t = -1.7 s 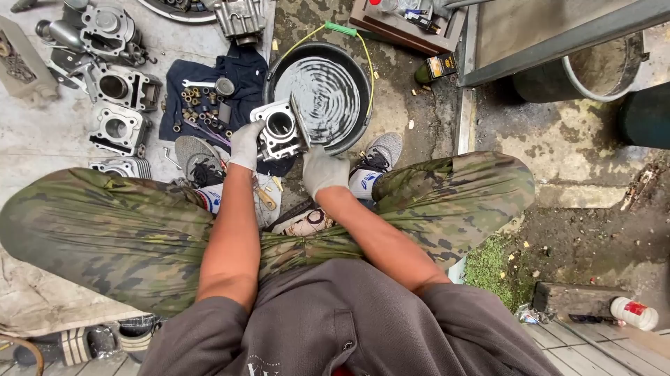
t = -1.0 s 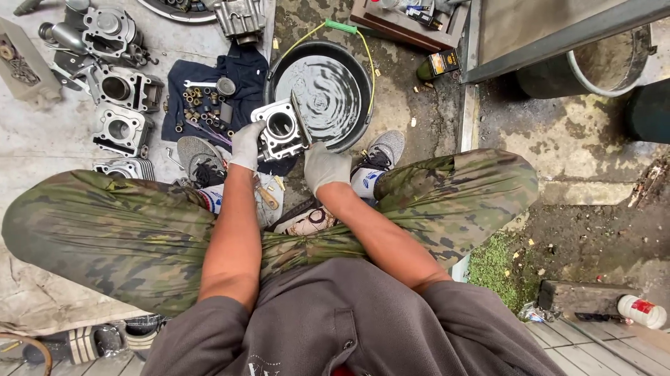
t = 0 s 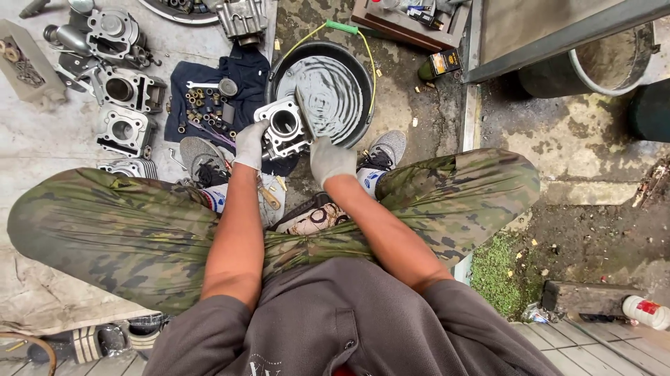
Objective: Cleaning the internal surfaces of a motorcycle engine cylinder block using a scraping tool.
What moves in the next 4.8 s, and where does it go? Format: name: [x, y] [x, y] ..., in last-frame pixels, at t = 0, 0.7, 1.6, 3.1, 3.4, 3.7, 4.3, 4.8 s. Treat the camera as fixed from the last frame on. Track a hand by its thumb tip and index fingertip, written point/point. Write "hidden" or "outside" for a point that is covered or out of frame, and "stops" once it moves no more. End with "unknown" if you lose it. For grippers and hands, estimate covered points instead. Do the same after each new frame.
long-handled wire brush: [306, 114] [301, 120] [305, 110] [321, 120] [303, 115] [302, 112] [302, 105] [310, 109]
left hand: [267, 120]/[265, 128] [267, 123]/[264, 131] [271, 118]/[266, 129] [258, 123]/[253, 131] [266, 122]/[259, 132] [265, 123]/[258, 134] [269, 121]/[262, 131] [252, 122]/[251, 130]
right hand: [320, 155]/[321, 161] [318, 163]/[319, 169] [313, 145]/[320, 154] [327, 138]/[335, 147] [316, 147]/[326, 159] [314, 151]/[323, 157] [313, 139]/[319, 147] [322, 134]/[329, 145]

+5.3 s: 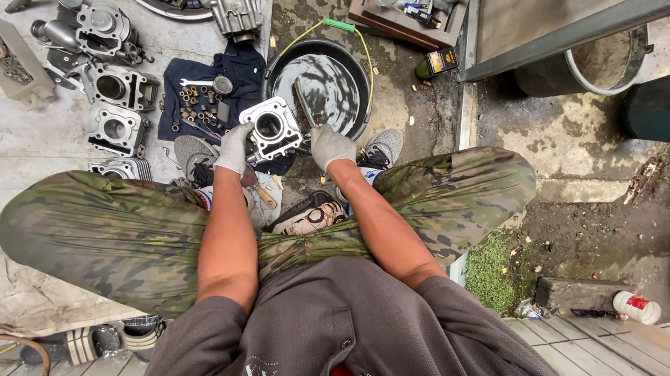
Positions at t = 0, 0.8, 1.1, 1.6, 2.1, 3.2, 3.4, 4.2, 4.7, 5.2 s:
silver engine cylinder block: [270, 128] [271, 128] [272, 126] [273, 125] [274, 126] [271, 128] [278, 127] [281, 131] stops
long-handled wire brush: [304, 106] [294, 89] [301, 91] [303, 90] [304, 90] [309, 100] [311, 102] [301, 118] [300, 100] [314, 91]
left hand: [252, 123]/[249, 129] [249, 124]/[247, 129] [253, 124]/[250, 125] [268, 130]/[258, 120] [273, 148]/[264, 128] [275, 151]/[259, 138] [280, 154]/[267, 137] [287, 154]/[270, 142] stops
right hand: [313, 130]/[321, 141] [302, 116]/[308, 131] [309, 117]/[313, 130] [307, 119]/[313, 131] [310, 119]/[314, 132] [320, 125]/[323, 139] [324, 137]/[332, 147] [313, 154]/[319, 161] [309, 136]/[318, 146] [324, 125]/[331, 133]

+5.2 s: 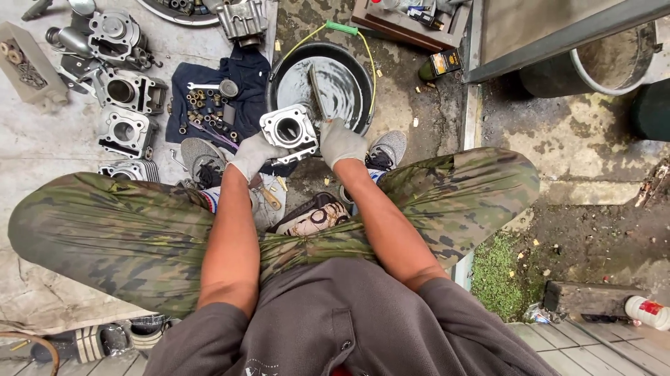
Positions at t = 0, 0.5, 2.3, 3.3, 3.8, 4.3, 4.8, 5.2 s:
long-handled wire brush: [316, 93] [318, 99] [316, 97] [317, 98] [331, 116] [334, 108] [316, 126] [314, 128]
left hand: [290, 159]/[276, 143] [289, 155]/[277, 141] [278, 158]/[289, 159] [287, 149]/[290, 157] [279, 143]/[282, 149] [274, 138]/[276, 141] [274, 137]/[275, 141] [269, 139]/[270, 143]
right hand: [326, 126]/[333, 134] [322, 130]/[328, 139] [316, 132]/[325, 138] [316, 133]/[321, 141] [341, 134]/[345, 143] [346, 135]/[353, 149] [328, 152]/[334, 162] [323, 158]/[331, 169]

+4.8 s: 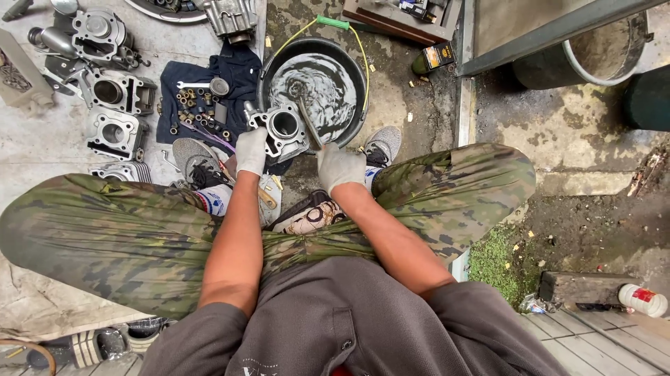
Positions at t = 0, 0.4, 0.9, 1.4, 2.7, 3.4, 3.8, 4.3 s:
long-handled wire brush: [309, 123] [307, 125] [297, 105] [303, 130] [299, 102] [303, 110] [300, 107] [300, 103]
right hand: [323, 148]/[328, 159] [317, 155]/[325, 166] [309, 142]/[318, 154] [317, 161]/[321, 172] [314, 143]/[320, 149] [312, 143]/[321, 151] [314, 152]/[317, 158] [311, 149]/[315, 154]

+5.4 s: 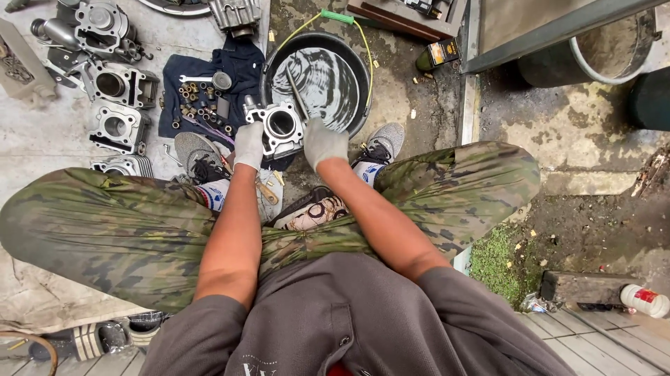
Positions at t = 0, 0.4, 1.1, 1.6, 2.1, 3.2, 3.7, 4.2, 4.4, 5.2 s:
long-handled wire brush: [297, 93] [291, 87] [301, 101] [322, 113] [308, 105] [308, 111] [307, 109] [310, 96] [317, 129] [329, 115]
right hand: [311, 142]/[316, 145] [312, 133]/[317, 137] [328, 129]/[331, 129] [336, 130]/[343, 136] [328, 127]/[338, 133] [322, 140]/[333, 148] [321, 145]/[327, 149] [318, 134]/[327, 140] [325, 156]/[334, 163] [336, 134]/[345, 142]

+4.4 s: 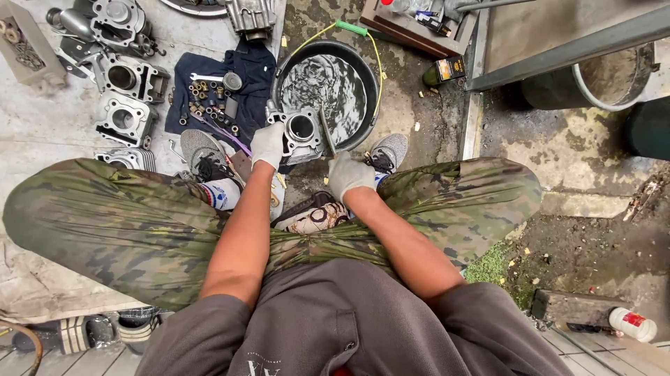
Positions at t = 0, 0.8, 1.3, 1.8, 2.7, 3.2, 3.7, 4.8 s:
long-handled wire brush: [327, 133] [337, 120] [317, 105] [323, 125] [316, 117] [317, 103] [319, 125] [329, 121]
right hand: [333, 160]/[341, 168] [343, 140]/[351, 147] [327, 146]/[332, 152] [330, 157]/[338, 162] [325, 155]/[331, 163] [326, 141]/[333, 146] [325, 154]/[332, 162] [336, 149]/[345, 160]

